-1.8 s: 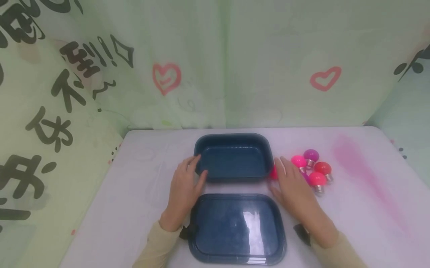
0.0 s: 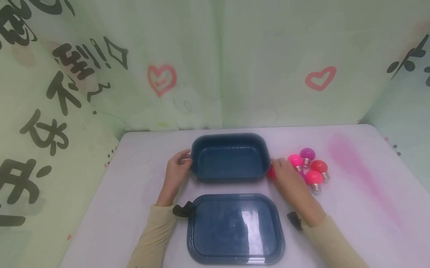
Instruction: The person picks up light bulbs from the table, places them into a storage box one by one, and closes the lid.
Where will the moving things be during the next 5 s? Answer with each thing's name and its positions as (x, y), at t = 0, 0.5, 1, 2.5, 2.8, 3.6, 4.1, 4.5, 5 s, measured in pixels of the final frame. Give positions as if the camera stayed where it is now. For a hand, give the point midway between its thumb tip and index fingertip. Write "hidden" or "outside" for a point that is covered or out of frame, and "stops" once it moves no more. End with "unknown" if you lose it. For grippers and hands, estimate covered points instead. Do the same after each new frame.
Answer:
pink light bulb: (271, 173) (272, 172) hidden (269, 155) (264, 155) (245, 156) (235, 157) (228, 158) (221, 160)

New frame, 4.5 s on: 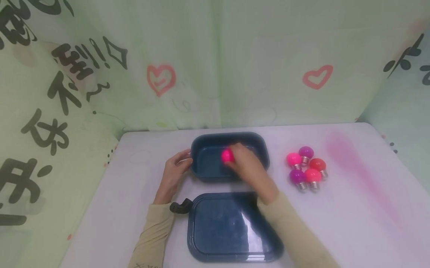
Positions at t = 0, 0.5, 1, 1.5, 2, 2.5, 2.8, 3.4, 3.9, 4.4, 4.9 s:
pink light bulb: (227, 157) (220, 159) (215, 161) (213, 161) (212, 161) (203, 170) stops
right hand: (233, 157) (226, 160) (222, 162) (219, 162) (219, 160) (221, 158) (224, 158) (233, 157) (243, 159) (253, 161) (264, 163)

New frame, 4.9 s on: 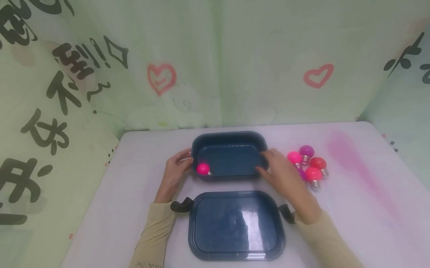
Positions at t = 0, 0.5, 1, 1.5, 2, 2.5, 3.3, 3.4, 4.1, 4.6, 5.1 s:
purple light bulb: (302, 173) (302, 173) (302, 173) (302, 173) (295, 174) (294, 174) (283, 164) (281, 162) (267, 155) (254, 155) (243, 156)
right hand: (264, 162) (275, 166) (289, 169) (296, 172) (297, 174) (296, 176) (286, 167) (283, 166) (269, 158) (258, 156) (248, 156)

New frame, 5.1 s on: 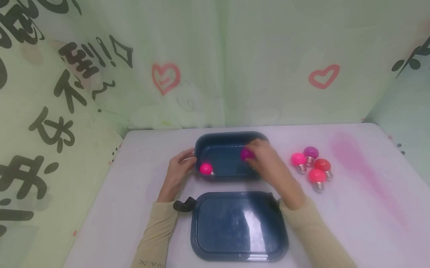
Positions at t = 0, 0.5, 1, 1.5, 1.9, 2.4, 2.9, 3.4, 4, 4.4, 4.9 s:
purple light bulb: (247, 155) (236, 157) (229, 158) (224, 160) (223, 160) (222, 160) (220, 164) stops
right hand: (251, 155) (241, 157) (234, 159) (230, 160) (229, 160) (228, 159) (233, 157) (244, 155) (260, 156) (271, 157) (281, 157)

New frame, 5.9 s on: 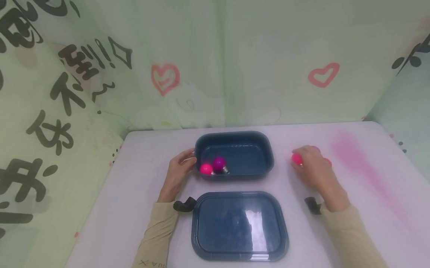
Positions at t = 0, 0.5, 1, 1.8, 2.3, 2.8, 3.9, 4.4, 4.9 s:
pink light bulb: (297, 159) (298, 159) (298, 159) (292, 155) (283, 150) (276, 149) (255, 149) (244, 153) (237, 156)
right hand: (298, 158) (300, 157) (300, 158) (294, 155) (285, 151) (278, 149) (260, 150) (247, 153) (242, 156)

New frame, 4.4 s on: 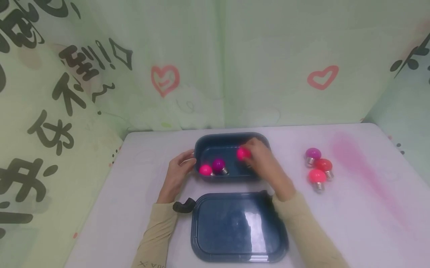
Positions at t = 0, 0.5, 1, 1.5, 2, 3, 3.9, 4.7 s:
pink light bulb: (243, 154) (237, 157) (234, 159) stops
right hand: (247, 154) (241, 157) (239, 158) (239, 158) (241, 156) (265, 155) (295, 161) (310, 169)

